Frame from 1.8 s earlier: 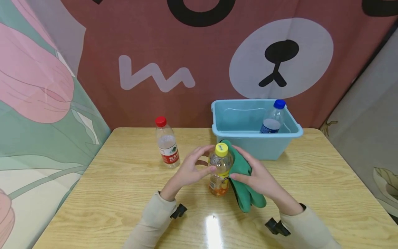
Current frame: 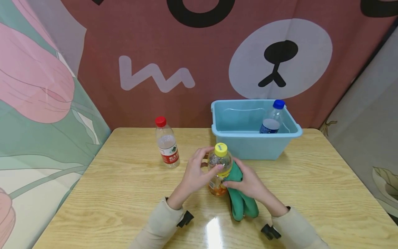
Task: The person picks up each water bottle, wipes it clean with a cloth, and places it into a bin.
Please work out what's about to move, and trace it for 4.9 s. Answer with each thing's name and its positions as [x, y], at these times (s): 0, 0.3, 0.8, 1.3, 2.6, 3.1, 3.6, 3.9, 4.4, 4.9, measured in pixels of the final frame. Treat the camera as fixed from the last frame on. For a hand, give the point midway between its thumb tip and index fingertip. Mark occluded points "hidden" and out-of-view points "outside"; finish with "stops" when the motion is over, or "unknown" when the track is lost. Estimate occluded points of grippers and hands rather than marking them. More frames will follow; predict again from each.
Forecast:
green cloth: [239, 190] [241, 191] [247, 184] [247, 179] [244, 181] [242, 188] [244, 193] [248, 190] [249, 178] [246, 178]
right hand: [227, 170] [229, 170] [236, 165] [238, 161] [228, 161] [227, 166] [227, 171] [233, 168] [238, 158] [232, 160]

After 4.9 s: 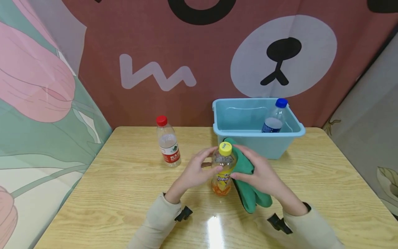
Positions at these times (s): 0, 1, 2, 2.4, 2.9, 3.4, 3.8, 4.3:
green cloth: [248, 178] [247, 177] [245, 179] [242, 185] [240, 192] [243, 193] [247, 183] [247, 177]
left hand: [223, 158] [222, 155] [220, 155] [219, 155] [218, 154] [217, 152] [217, 153] [216, 150]
right hand: [233, 160] [230, 153] [230, 154] [230, 160] [227, 166] [230, 167] [239, 160] [242, 155]

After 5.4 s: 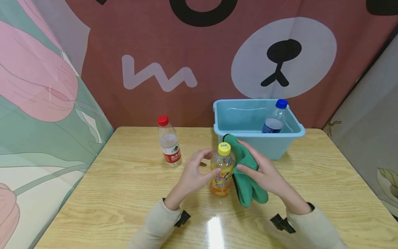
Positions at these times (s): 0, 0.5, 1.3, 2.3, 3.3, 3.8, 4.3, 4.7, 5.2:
green cloth: [246, 174] [244, 177] [241, 189] [249, 196] [249, 174] [246, 175] [243, 177] [242, 184] [241, 191]
right hand: [239, 153] [234, 156] [231, 164] [236, 171] [243, 153] [237, 155] [233, 159] [232, 163] [230, 168]

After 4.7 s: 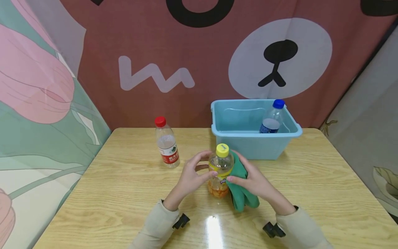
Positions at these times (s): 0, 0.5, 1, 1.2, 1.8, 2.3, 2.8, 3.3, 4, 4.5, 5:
green cloth: [240, 184] [240, 191] [243, 194] [244, 195] [247, 198] [245, 183] [240, 171] [239, 173] [236, 177] [237, 189] [244, 193]
right hand: [230, 163] [228, 169] [231, 172] [232, 173] [235, 177] [240, 163] [235, 153] [228, 155] [230, 157] [228, 165] [233, 169]

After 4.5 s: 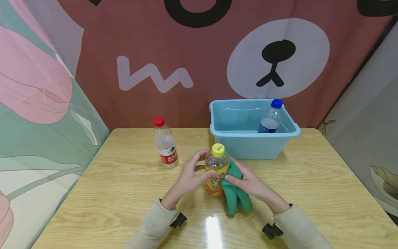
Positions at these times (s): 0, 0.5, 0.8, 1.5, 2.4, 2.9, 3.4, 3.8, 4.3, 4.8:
yellow-capped bottle: [216, 171] [216, 172] [216, 171] [216, 171] [216, 171] [216, 171] [217, 171] [220, 172] [230, 157] [241, 118]
green cloth: [235, 188] [243, 192] [253, 185] [283, 189] [269, 197] stops
left hand: [214, 161] [214, 162] [214, 162] [214, 162] [214, 162] [214, 162] [215, 162] [217, 162] [228, 144] [235, 104]
right hand: [227, 165] [232, 169] [247, 166] [267, 171] [254, 188] [277, 164] [295, 144] [296, 132] stops

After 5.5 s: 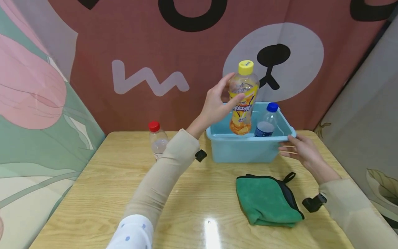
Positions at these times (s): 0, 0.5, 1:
yellow-capped bottle: [243, 99] [244, 105] [244, 112]
left hand: [242, 85] [246, 89] [247, 97]

